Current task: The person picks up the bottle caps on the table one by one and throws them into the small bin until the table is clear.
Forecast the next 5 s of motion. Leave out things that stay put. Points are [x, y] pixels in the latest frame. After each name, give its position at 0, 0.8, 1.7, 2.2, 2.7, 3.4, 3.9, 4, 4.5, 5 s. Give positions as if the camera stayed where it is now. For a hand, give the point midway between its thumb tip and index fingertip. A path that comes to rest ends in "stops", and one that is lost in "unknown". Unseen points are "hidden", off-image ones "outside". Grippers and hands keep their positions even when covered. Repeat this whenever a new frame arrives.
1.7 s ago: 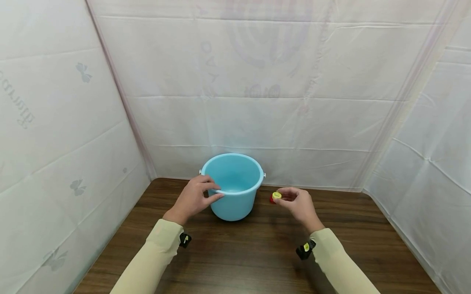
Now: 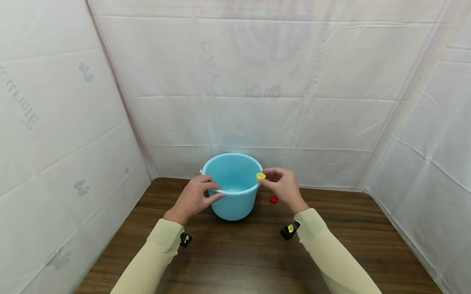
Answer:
yellow bottle cap: [261, 176] [253, 172] [250, 172] hidden hidden hidden hidden hidden hidden hidden
right hand: [254, 177] [247, 173] [244, 173] [245, 171] [251, 171] [265, 176] [272, 183] [273, 184] [279, 191] [284, 196]

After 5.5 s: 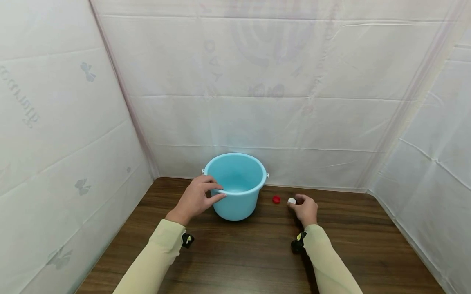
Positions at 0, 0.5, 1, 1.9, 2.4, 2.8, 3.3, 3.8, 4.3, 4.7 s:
white bottle cap: [291, 201] [292, 201] [292, 201] [292, 202] [294, 202] [293, 203] [292, 200] [289, 197] [285, 195] [282, 193]
right hand: [287, 200] [287, 201] [286, 201] [287, 202] [288, 203] [287, 203] [286, 201] [284, 198] [279, 195] [275, 193]

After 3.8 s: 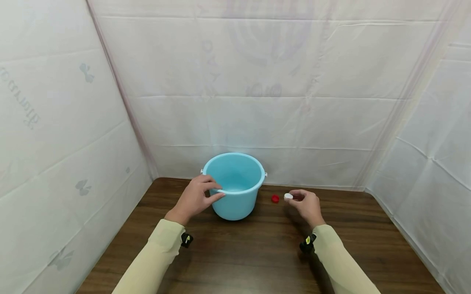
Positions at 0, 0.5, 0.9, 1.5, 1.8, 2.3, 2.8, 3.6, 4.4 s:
white bottle cap: [288, 196] [283, 194] [280, 191] [276, 186] [275, 183] [270, 177] [263, 174] [253, 170] [250, 170]
right hand: [283, 197] [277, 194] [274, 192] [269, 187] [267, 184] [262, 179] [256, 175] [246, 171] [242, 170]

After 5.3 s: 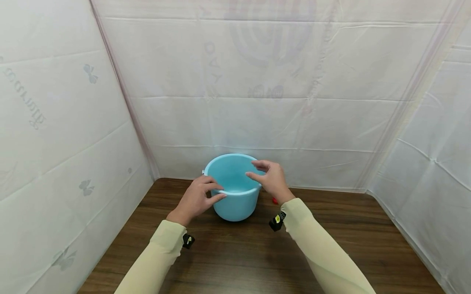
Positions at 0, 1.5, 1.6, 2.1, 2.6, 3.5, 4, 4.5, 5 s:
right hand: [243, 169] [267, 176] [268, 178] [269, 189] [270, 197] [271, 200] stops

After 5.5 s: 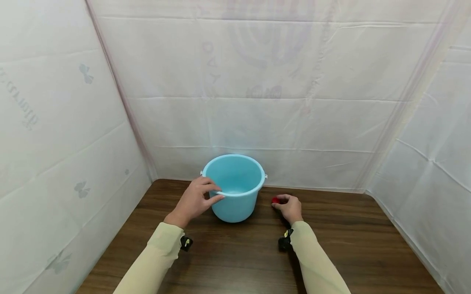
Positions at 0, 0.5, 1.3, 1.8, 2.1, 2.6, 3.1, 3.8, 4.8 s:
red bottle cap: [275, 201] [278, 201] [277, 199] [277, 197] [278, 195] [279, 194] [278, 191] [275, 182] [254, 173]
right hand: [269, 202] [272, 203] [271, 201] [271, 198] [272, 197] [272, 196] [271, 193] [267, 183] [247, 175]

